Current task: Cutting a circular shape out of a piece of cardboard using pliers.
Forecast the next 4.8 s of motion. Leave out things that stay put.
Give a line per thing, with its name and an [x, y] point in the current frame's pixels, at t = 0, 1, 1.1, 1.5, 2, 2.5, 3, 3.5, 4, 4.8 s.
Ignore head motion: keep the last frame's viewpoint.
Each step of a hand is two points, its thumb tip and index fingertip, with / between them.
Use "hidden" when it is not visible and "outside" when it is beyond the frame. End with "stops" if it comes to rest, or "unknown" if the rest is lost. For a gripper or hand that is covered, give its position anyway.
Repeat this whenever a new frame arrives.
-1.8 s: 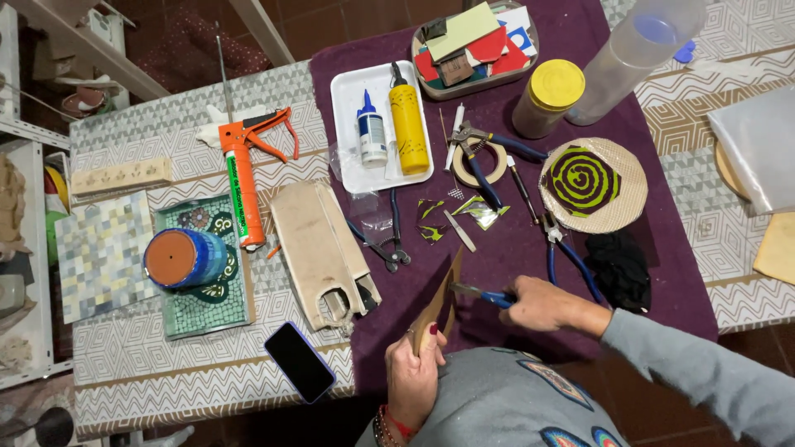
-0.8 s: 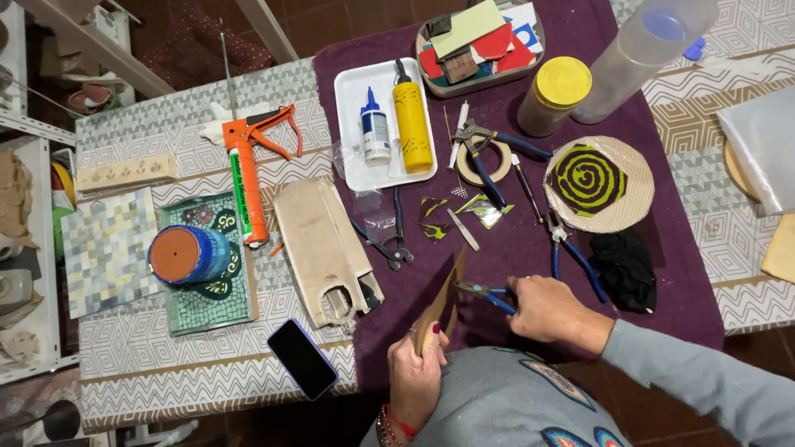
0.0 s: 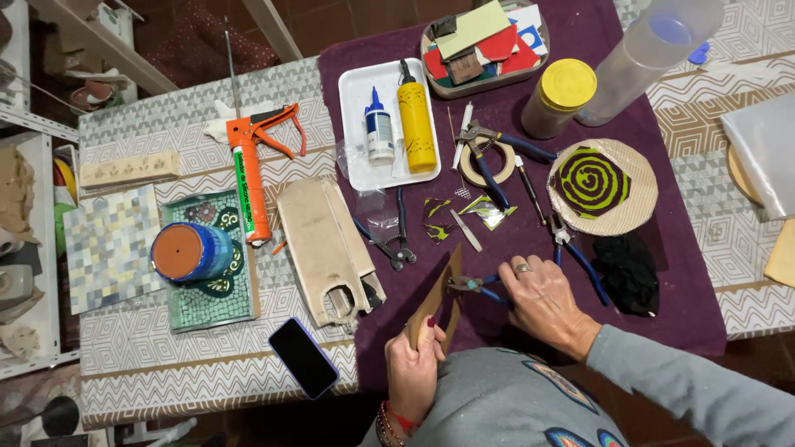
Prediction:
right hand: [520, 297]/[510, 272] [511, 302]/[511, 268] [508, 305]/[508, 268] [504, 308]/[505, 280] [511, 313]/[513, 295] [524, 293]/[517, 276] [527, 313]/[512, 261] [516, 308]/[514, 272] [510, 313]/[514, 275] [512, 319]/[516, 319]

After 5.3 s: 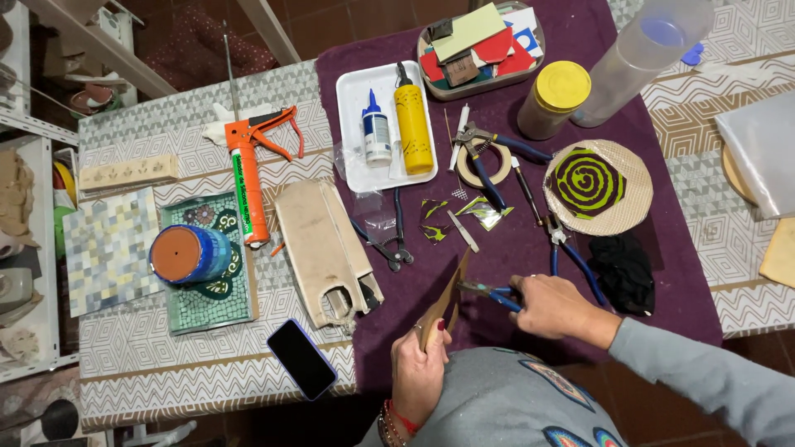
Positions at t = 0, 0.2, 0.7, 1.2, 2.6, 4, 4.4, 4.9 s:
left hand: [440, 325]/[451, 323] [439, 325]/[451, 334] [440, 323]/[452, 334] [440, 324]/[452, 333] [443, 325]/[452, 317] [434, 322]/[445, 342] stops
right hand: [518, 313]/[524, 310] [521, 305]/[523, 289] [531, 308]/[522, 271] [523, 318]/[518, 315] [518, 317]/[519, 322] [509, 315]/[520, 300] [510, 308]/[521, 292] [519, 306]/[523, 287]

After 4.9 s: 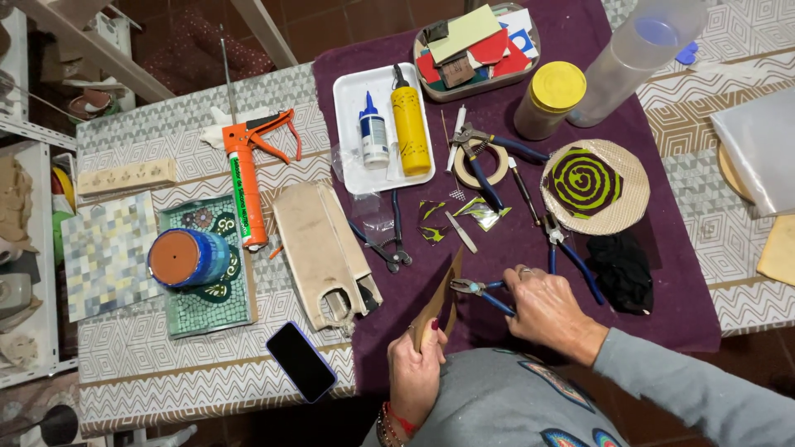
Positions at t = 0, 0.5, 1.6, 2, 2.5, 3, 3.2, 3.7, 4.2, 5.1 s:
blue-handled pliers: [483, 289] [480, 288] [479, 286] [487, 293] [478, 285] [479, 283] [488, 294] [481, 286] [482, 284] [504, 288]
left hand: [434, 326]/[446, 343] [431, 325]/[444, 344] [434, 326]/[438, 338] [437, 330]/[445, 330] [429, 323]/[437, 345] [431, 325]/[438, 340] [435, 328]/[445, 332] [432, 325]/[439, 339] [435, 322]/[440, 338] [417, 317]/[428, 331]
right hand: [516, 308]/[521, 289] [519, 298]/[514, 280] [517, 291]/[514, 278] [517, 312]/[517, 301] [516, 298]/[506, 272] [520, 292]/[513, 276] [524, 312]/[512, 310] [521, 294]/[507, 270] [522, 290]/[509, 265] [526, 312]/[525, 308]

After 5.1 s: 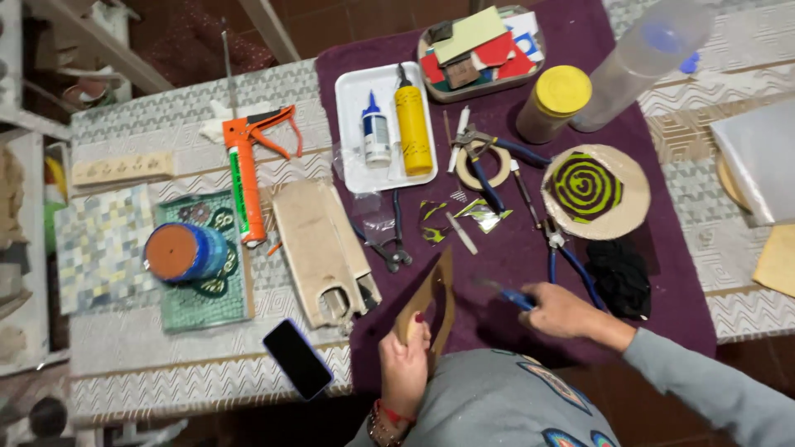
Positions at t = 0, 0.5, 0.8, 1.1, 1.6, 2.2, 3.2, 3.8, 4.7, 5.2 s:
brown cardboard piece with cutout: [429, 299] [431, 297] [432, 298] [434, 298] [436, 297] [439, 303] [442, 308] [445, 303] [427, 302] [435, 301]
blue-handled pliers: [507, 293] [479, 287] [477, 286] [480, 286] [482, 286] [488, 291] [492, 294] [494, 301] [481, 291] [485, 294]
left hand: [421, 321]/[431, 335] [427, 322]/[438, 338] [428, 321]/[437, 336] [432, 320]/[439, 342] [434, 325]/[440, 343] [436, 326]/[444, 340] [439, 332]/[446, 346] [440, 332]/[445, 341] [421, 320]/[434, 338] [431, 324]/[439, 350]
right hand: [529, 317]/[527, 313] [511, 309]/[509, 280] [509, 299]/[506, 271] [515, 289]/[513, 277] [516, 288]/[509, 271] [528, 313]/[521, 282] [529, 311]/[525, 288] [522, 329]/[525, 333] [514, 311]/[515, 288] [507, 320]/[509, 313]

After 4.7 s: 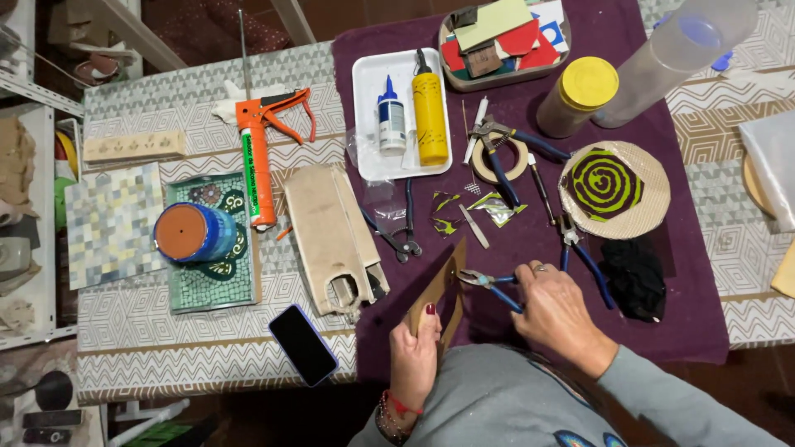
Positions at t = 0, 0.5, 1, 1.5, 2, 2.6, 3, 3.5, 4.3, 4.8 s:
brown cardboard piece with cutout: [437, 292] [446, 292] [444, 292] [449, 294] [445, 292] [447, 293] [448, 292] [444, 291] [449, 294] [453, 297]
left hand: [431, 310]/[443, 329] [441, 315]/[448, 340] [442, 316]/[446, 337] [444, 316]/[449, 337] [442, 315]/[447, 336] [444, 317]/[447, 343] [445, 318]/[448, 343] [443, 316]/[449, 336] [444, 318]/[449, 342] [448, 322]/[454, 339]
right hand: [524, 306]/[526, 282] [516, 314]/[519, 306] [519, 310]/[523, 294] [535, 307]/[530, 278] [535, 309]/[532, 279] [520, 313]/[524, 301] [521, 310]/[528, 294] [524, 282]/[519, 260] [520, 315]/[526, 295] [524, 323]/[519, 324]

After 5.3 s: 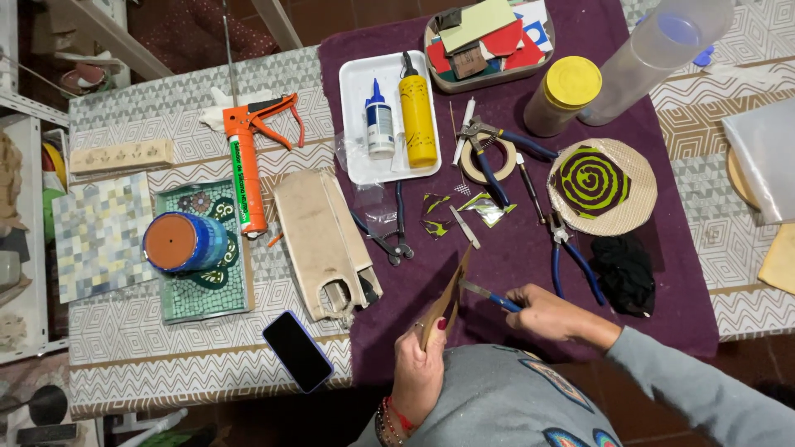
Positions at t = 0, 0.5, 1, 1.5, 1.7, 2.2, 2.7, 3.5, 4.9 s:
brown cardboard piece with cutout: [447, 298] [468, 310] [455, 300] [455, 297] [454, 296] [450, 300] [436, 284] [429, 317] [432, 314]
blue-handled pliers: [494, 298] [524, 323] [514, 300] [514, 297] [515, 297] [512, 299] [508, 296] [500, 308] [476, 302]
left hand: [443, 326]/[448, 341] [482, 360]/[480, 323] [478, 342]/[485, 305] [477, 341]/[483, 301] [477, 341]/[482, 301] [474, 344]/[478, 304] [432, 321]/[439, 294] [426, 348]/[432, 341] [425, 332]/[436, 347]
right hand: [514, 321]/[516, 325] [533, 344]/[530, 328] [500, 309]/[513, 292] [502, 303]/[516, 286] [503, 303]/[518, 286] [501, 303]/[520, 287] [520, 327]/[525, 289] [509, 322]/[493, 326] [501, 311]/[509, 303]

